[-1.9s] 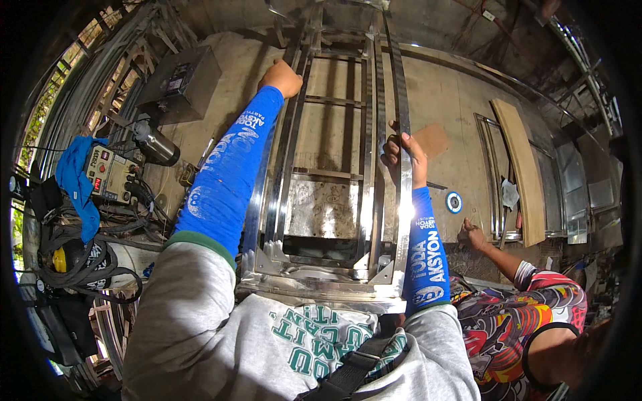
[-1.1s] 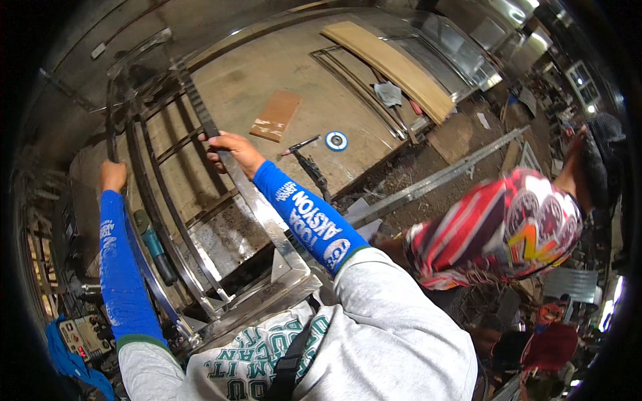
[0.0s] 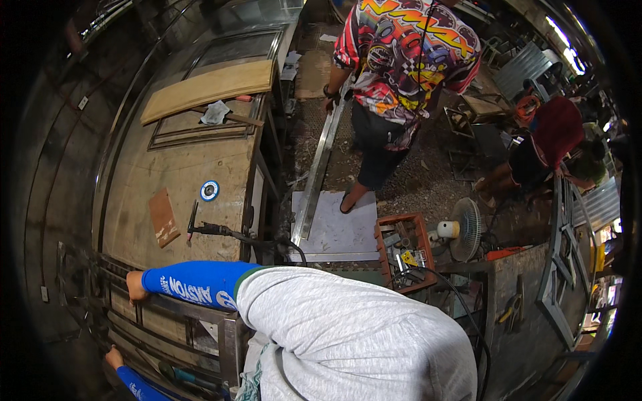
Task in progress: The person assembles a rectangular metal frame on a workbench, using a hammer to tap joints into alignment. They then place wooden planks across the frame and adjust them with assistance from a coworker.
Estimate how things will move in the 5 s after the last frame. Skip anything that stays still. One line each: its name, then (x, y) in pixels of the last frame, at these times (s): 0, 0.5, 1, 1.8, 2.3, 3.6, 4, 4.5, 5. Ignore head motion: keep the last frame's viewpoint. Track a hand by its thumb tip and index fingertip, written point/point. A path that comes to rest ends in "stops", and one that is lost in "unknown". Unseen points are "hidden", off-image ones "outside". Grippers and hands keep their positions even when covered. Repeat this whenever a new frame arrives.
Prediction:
stainless steel rectangular frame: (150, 321) (149, 317) (152, 322) (153, 322) (152, 322) (154, 323) (155, 325) (166, 347) (163, 324)
left hand: (114, 345)/(114, 352) (111, 340)/(108, 345) (113, 344)/(112, 351) (110, 344)/(111, 350) (111, 343)/(115, 349) (111, 344)/(115, 349) (112, 346)/(115, 351) (111, 345)/(117, 348) (112, 319)/(114, 321)
right hand: (132, 306)/(138, 297) (136, 298)/(134, 297) (136, 305)/(139, 305) (124, 296)/(132, 300) (124, 295)/(130, 299) (124, 295)/(130, 298) (123, 296)/(130, 300) (141, 286)/(152, 289) (281, 281)/(288, 295)

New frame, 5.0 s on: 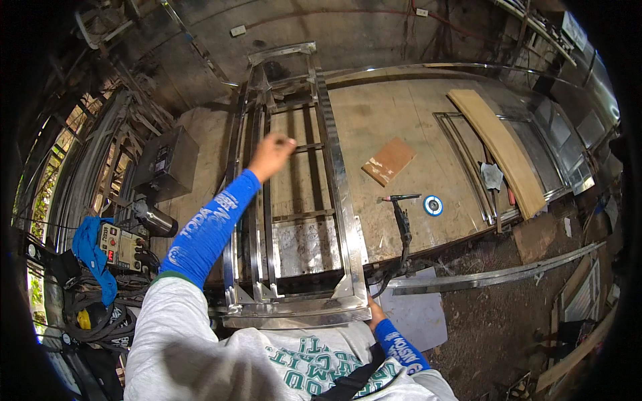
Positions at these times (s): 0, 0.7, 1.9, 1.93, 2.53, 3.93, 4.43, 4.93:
stainless steel rectangular frame: (291, 180) (293, 174) (359, 200) (356, 202) (347, 195) (350, 195) (334, 182) (327, 163)
left hand: (294, 140)/(289, 139) (356, 159)/(353, 162) (311, 135)/(301, 142) (305, 135)/(296, 142) (273, 146)/(271, 152) (248, 175)/(278, 183) (264, 150)/(259, 158) (260, 133)/(255, 141)
right hand: (369, 292)/(355, 300) (363, 291)/(344, 284) (455, 323)/(446, 323) (457, 323)/(446, 323) (461, 299)/(454, 302) (325, 371)/(351, 356) (354, 374)/(374, 356) (394, 280)/(411, 272)

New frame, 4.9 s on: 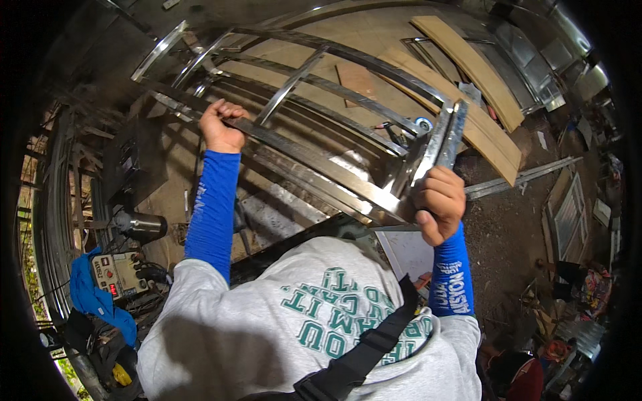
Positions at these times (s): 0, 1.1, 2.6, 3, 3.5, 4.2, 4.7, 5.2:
stainless steel rectangular frame: (296, 110) (268, 110) (326, 77) stops
black TIG welding torch: (396, 137) (405, 162) (539, 150) (355, 191) (173, 269) (183, 195) stops
left hand: (221, 100)/(218, 110) (238, 118)/(220, 109) (451, 121)/(442, 118) (418, 209)/(399, 189) (200, 269)/(200, 266) (189, 195)/(185, 198) (90, 360)/(97, 374) (106, 380)/(109, 388)
right hand: (416, 217)/(427, 206) (399, 171)/(410, 165) (528, 166)/(525, 161) (405, 203)/(400, 187) (317, 276)/(293, 264) (429, 247)/(428, 240) (355, 241)/(351, 235) (218, 235)/(211, 231)

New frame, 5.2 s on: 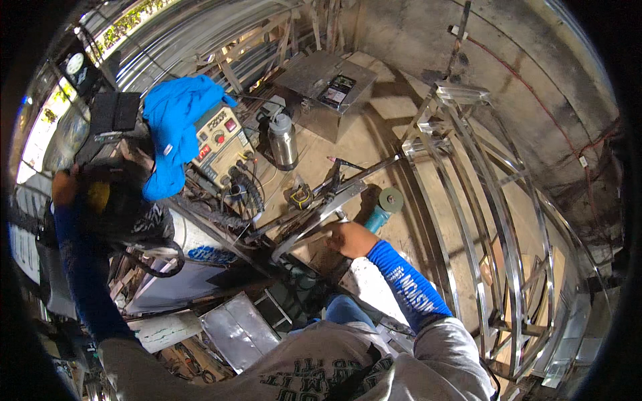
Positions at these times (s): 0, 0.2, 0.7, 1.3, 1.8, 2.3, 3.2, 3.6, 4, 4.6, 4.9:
light plywood plank: hidden hidden hidden hidden (463, 346) (463, 346) (470, 324) (467, 302) (471, 282) (476, 281) (477, 284)
left hand: (74, 166)/(67, 170) (64, 189)/(61, 186) (50, 210)/(44, 209) (63, 189)/(58, 200) (75, 168)/(72, 167) (213, 106)/(208, 90) (419, 276)/(419, 274) (417, 239)/(409, 237) (421, 206)/(415, 203) (435, 198)/(422, 200) (437, 198)/(433, 197)
right hand: (329, 243)/(326, 231) (318, 207)/(314, 200) (312, 193)/(305, 189) (318, 221)/(311, 212) (319, 305)/(314, 293) (345, 328)/(347, 315) (441, 394)/(436, 394) (448, 387)/(443, 386) (419, 366)/(420, 361) (454, 349)/(445, 338) (457, 342)/(456, 336)

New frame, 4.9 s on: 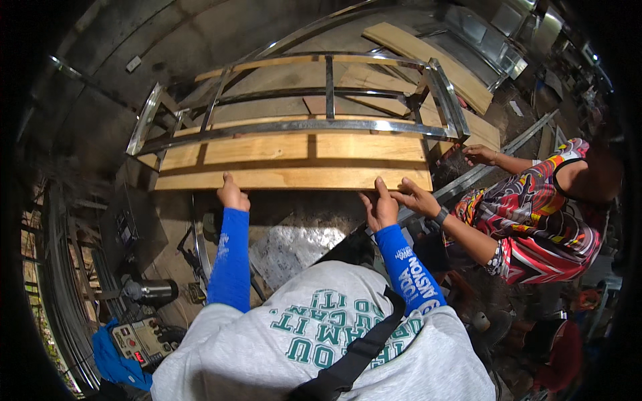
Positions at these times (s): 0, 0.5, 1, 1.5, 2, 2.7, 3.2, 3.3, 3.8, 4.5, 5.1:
light plywood plank: (291, 158) (296, 135) (269, 119) (260, 124) (267, 128) (279, 118) (292, 116) (293, 117) (295, 111) (305, 113) (304, 113)
left hand: (226, 169)/(229, 170) (232, 157)/(230, 155) (243, 146)/(246, 146) (220, 155)/(219, 175) (197, 155)/(202, 161) (204, 155)/(206, 159) (299, 155)/(313, 138) (299, 154)/(313, 137) (293, 166)/(310, 152) (296, 171)/(302, 162) (296, 179)/(298, 169)
right hand: (381, 178)/(376, 178) (385, 157)/(384, 155) (383, 141)/(382, 142) (381, 150)/(385, 170) (404, 145)/(398, 148) (380, 142)/(381, 146) (385, 136)/(385, 145) (387, 137)/(384, 146) (397, 112)/(398, 121) (402, 113)/(405, 125) (398, 99)/(402, 109)

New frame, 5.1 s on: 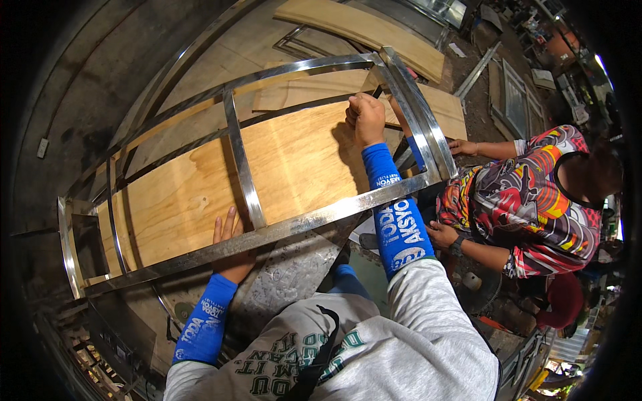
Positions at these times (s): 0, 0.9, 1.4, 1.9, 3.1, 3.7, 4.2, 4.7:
stainless steel rectangular frame: (236, 175) (236, 175) (236, 175) (236, 175) (236, 175) (236, 175) (209, 177) (215, 166)
light plywood plank: (233, 183) (228, 188) (178, 196) (166, 203) (213, 187) (219, 180) (212, 182) (220, 170)
left hand: (253, 238)/(251, 225) (255, 243)/(255, 224) (135, 223)/(111, 215) (133, 216)/(114, 208) (238, 245)/(234, 224) (232, 234)/(233, 215) (214, 206)/(222, 208) (215, 196)/(214, 201)
right hand: (352, 97)/(362, 112) (339, 97)/(343, 109) (264, 162)/(276, 170) (209, 203)/(194, 176) (317, 194)/(317, 184) (322, 195)/(316, 175) (286, 200)/(286, 202) (266, 179)/(274, 184)

